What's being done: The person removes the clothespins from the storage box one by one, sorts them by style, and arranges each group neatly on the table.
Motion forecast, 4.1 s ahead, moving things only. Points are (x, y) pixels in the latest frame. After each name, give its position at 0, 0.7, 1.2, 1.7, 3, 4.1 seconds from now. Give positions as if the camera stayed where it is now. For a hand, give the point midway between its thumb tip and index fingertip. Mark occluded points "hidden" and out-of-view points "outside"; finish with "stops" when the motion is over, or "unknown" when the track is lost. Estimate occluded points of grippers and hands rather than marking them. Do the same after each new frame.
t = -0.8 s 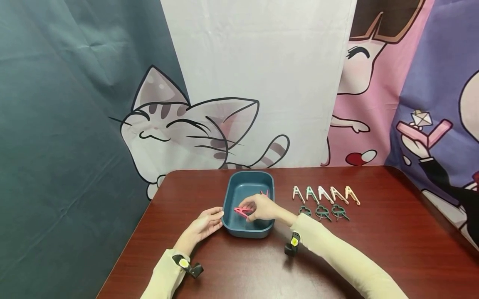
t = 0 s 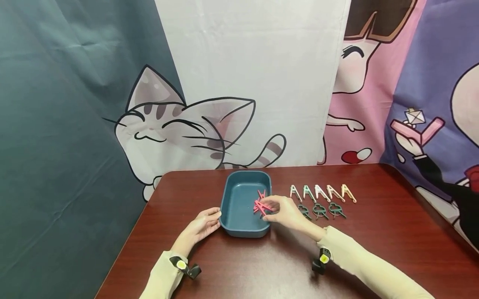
pink clothespin: (262, 208) (290, 213) (304, 225) (310, 234) stops
right hand: (261, 211) (287, 219) (302, 230) (308, 241) (285, 209) (256, 193)

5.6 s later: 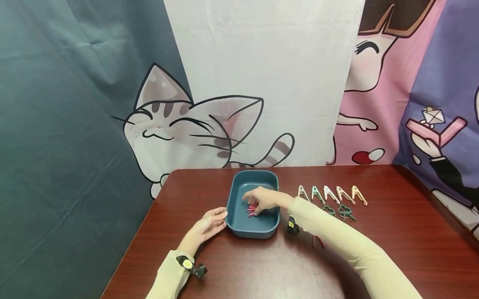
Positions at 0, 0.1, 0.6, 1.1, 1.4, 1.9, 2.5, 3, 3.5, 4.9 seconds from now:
pink clothespin: (253, 208) (250, 209) (252, 208) (252, 205) (252, 200) (257, 195) (267, 195) (279, 196) (290, 199) (321, 222)
right hand: (247, 209) (244, 210) (254, 208) (254, 205) (253, 201) (258, 199) (268, 198) (280, 200) (291, 204) (321, 228)

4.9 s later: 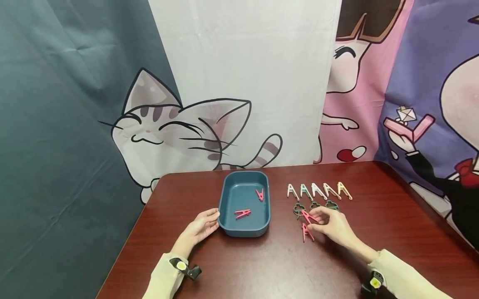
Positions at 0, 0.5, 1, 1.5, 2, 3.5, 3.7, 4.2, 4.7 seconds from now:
pink clothespin: (309, 217) (319, 225) (319, 228) (319, 230) (319, 230) hidden hidden hidden hidden
right hand: (310, 223) (320, 231) (318, 233) (318, 221) (307, 207) (253, 198) (250, 201) (246, 205) (241, 212)

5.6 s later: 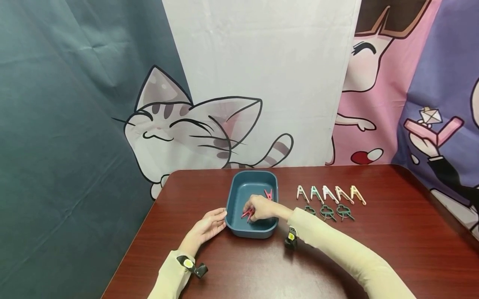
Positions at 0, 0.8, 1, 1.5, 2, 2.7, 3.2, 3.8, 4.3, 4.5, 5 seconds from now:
pink clothespin: (248, 213) (247, 213) (247, 214) (247, 213) (246, 213) (247, 204) (251, 203) (261, 203) (275, 203) (281, 204) (295, 207)
right hand: (247, 218) (245, 211) (245, 209) (245, 216) (245, 216) (247, 207) (250, 205) (262, 205) (275, 205) (282, 206) (295, 211)

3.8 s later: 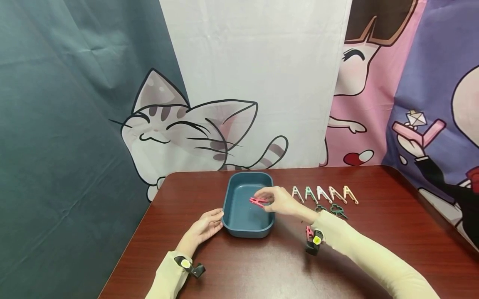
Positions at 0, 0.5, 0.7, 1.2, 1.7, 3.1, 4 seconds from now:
pink clothespin: (257, 202) (271, 202) (277, 203) (291, 206) (302, 211) (334, 228) (338, 230)
right hand: (258, 204) (271, 204) (278, 205) (291, 210) (302, 215) (335, 232) (337, 226)

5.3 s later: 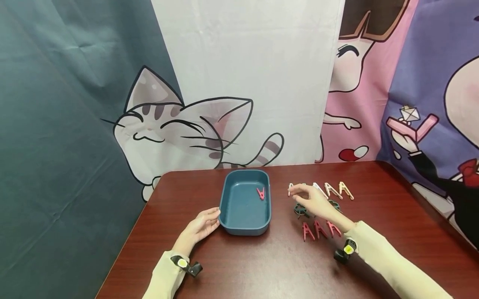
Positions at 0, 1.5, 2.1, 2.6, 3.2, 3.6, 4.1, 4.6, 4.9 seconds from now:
pink clothespin: (261, 194) (261, 194) (261, 194) (260, 194) (252, 199) (243, 205) (242, 206) (243, 202) (245, 200)
right hand: (290, 195) (254, 187) (255, 191) (255, 193) (249, 197) (245, 203) (244, 207) (246, 203) (247, 202)

